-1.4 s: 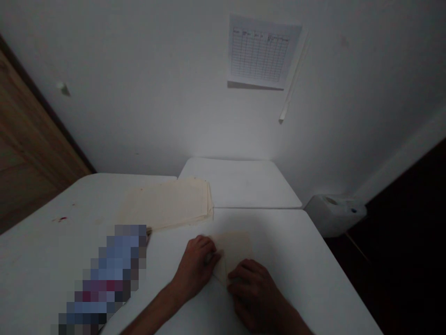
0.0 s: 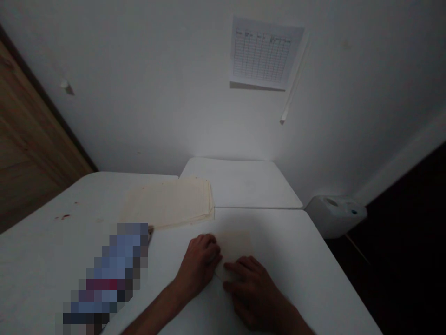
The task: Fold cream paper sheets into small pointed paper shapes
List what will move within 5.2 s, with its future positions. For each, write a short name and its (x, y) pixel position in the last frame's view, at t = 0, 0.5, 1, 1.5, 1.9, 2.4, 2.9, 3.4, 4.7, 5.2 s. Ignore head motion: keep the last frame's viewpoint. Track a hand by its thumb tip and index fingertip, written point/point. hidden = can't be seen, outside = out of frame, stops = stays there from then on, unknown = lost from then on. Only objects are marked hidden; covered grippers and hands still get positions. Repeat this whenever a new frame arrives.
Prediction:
left hand: (218, 255)/(220, 253) (216, 256)/(221, 258) (213, 258)/(222, 254) (213, 259)/(222, 255) (207, 282)/(225, 271) (210, 293)/(227, 285) (198, 277)/(211, 267) (190, 266)/(199, 255) (200, 297)/(223, 276) (189, 270)/(197, 253)
right hand: (237, 304)/(227, 294) (226, 281)/(223, 278) (226, 286)/(223, 252) (229, 290)/(223, 248) (228, 289)/(223, 248) (226, 288)/(223, 248) (229, 290)/(223, 248) stops

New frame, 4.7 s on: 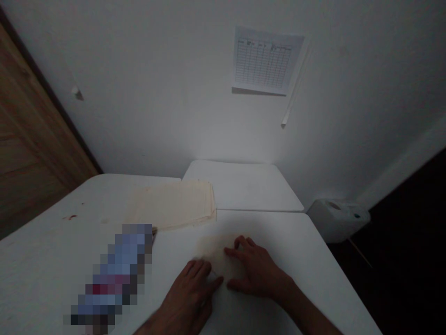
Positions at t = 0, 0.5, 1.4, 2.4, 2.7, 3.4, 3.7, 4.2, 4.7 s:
small folded cream paper sheet: (224, 259) (223, 258) (233, 254) (228, 256) (228, 256) (227, 255) (228, 257) (226, 262) (224, 262)
left hand: (202, 300)/(225, 279) (191, 272)/(199, 255) (219, 275)/(229, 259) (228, 298)/(226, 281) (225, 284)/(225, 288) (219, 278)/(222, 284) (213, 267)/(222, 264) (216, 284)/(220, 276) (215, 288)/(219, 295)
right hand: (230, 291)/(224, 251) (231, 293)/(224, 251) (250, 265)/(248, 243) (247, 254)/(254, 233) (248, 251)/(256, 231) (250, 273)/(241, 265) (248, 273)/(240, 274) (244, 272)/(239, 258) (237, 269)/(233, 253)

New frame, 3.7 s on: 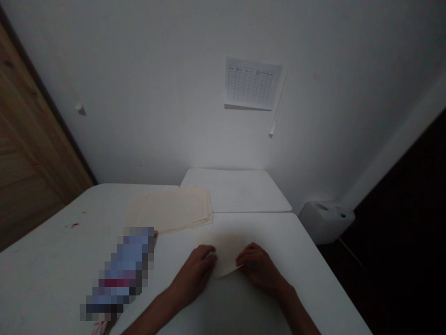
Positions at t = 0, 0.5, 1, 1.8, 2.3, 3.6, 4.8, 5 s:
small folded cream paper sheet: (226, 254) (223, 259) (222, 259) (219, 259) (218, 260) (217, 256) (220, 259) (226, 263)
left hand: (212, 264)/(220, 261) (215, 279)/(218, 272) (215, 282)/(218, 288) (212, 291)/(221, 297) (212, 293)/(220, 296) (219, 282)/(224, 279) (214, 281)/(222, 268) (213, 279)/(221, 268)
right hand: (243, 267)/(237, 268) (240, 266)/(235, 255) (234, 266)/(230, 251) (229, 263)/(224, 249) (229, 261)/(223, 248) (227, 258)/(223, 241) (230, 261)/(225, 247) (241, 253)/(233, 259)

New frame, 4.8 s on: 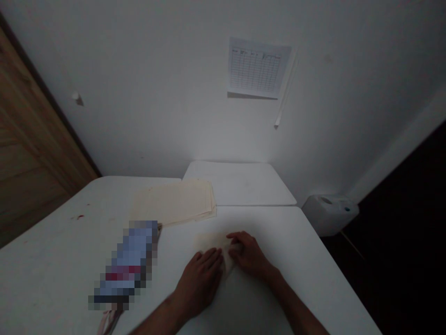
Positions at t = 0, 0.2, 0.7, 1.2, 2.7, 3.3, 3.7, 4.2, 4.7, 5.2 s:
left hand: (217, 271)/(226, 259) (216, 270)/(224, 259) (217, 270)/(225, 253) (218, 271)/(224, 254) (218, 268)/(220, 245) (212, 249)/(211, 245) (211, 250)/(213, 244) (213, 249)/(217, 248) (214, 250)/(218, 249) (214, 253)/(220, 250)
right hand: (234, 252)/(229, 239) (245, 245)/(236, 251) (230, 259)/(223, 249) (230, 260)/(223, 250) (230, 276)/(223, 250) (229, 277)/(224, 247) (230, 276)/(223, 248) (229, 276)/(222, 254) (228, 276)/(221, 254) (228, 261)/(223, 257)

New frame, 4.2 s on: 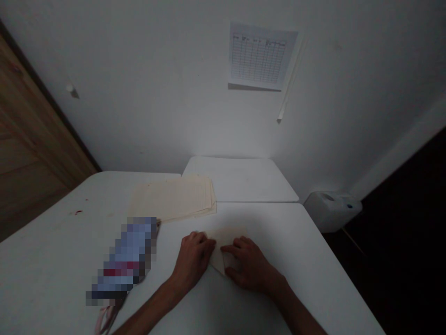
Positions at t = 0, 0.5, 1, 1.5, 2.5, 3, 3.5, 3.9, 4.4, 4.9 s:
right hand: (228, 273)/(222, 251) (228, 273)/(221, 251) (228, 258)/(223, 254) (227, 257)/(221, 248) (224, 276)/(220, 243) (224, 277)/(219, 246) (224, 281)/(219, 244) (224, 283)/(223, 238) (225, 282)/(222, 240) (224, 281)/(221, 244)

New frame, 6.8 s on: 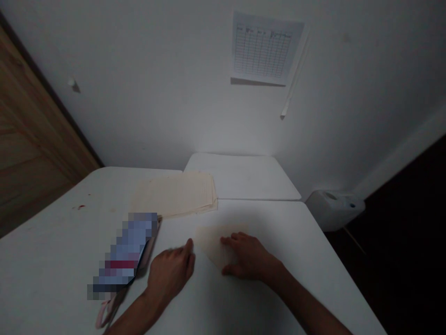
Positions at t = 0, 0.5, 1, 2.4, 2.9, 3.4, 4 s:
small folded cream paper sheet: (221, 248) (221, 248) (222, 249) (231, 244) (228, 242) (222, 240) (221, 240)
left hand: (189, 254)/(192, 241) (193, 258)/(201, 245) (207, 261)/(218, 254) (229, 269)/(228, 261) (226, 262)/(229, 262) (218, 263)/(223, 269) (219, 265)/(221, 274)
right hand: (224, 278)/(222, 240) (224, 278)/(222, 240) (224, 278)/(222, 240) (252, 240)/(250, 230) (243, 248)/(242, 248) (232, 241)/(234, 242) (229, 240)/(231, 241)

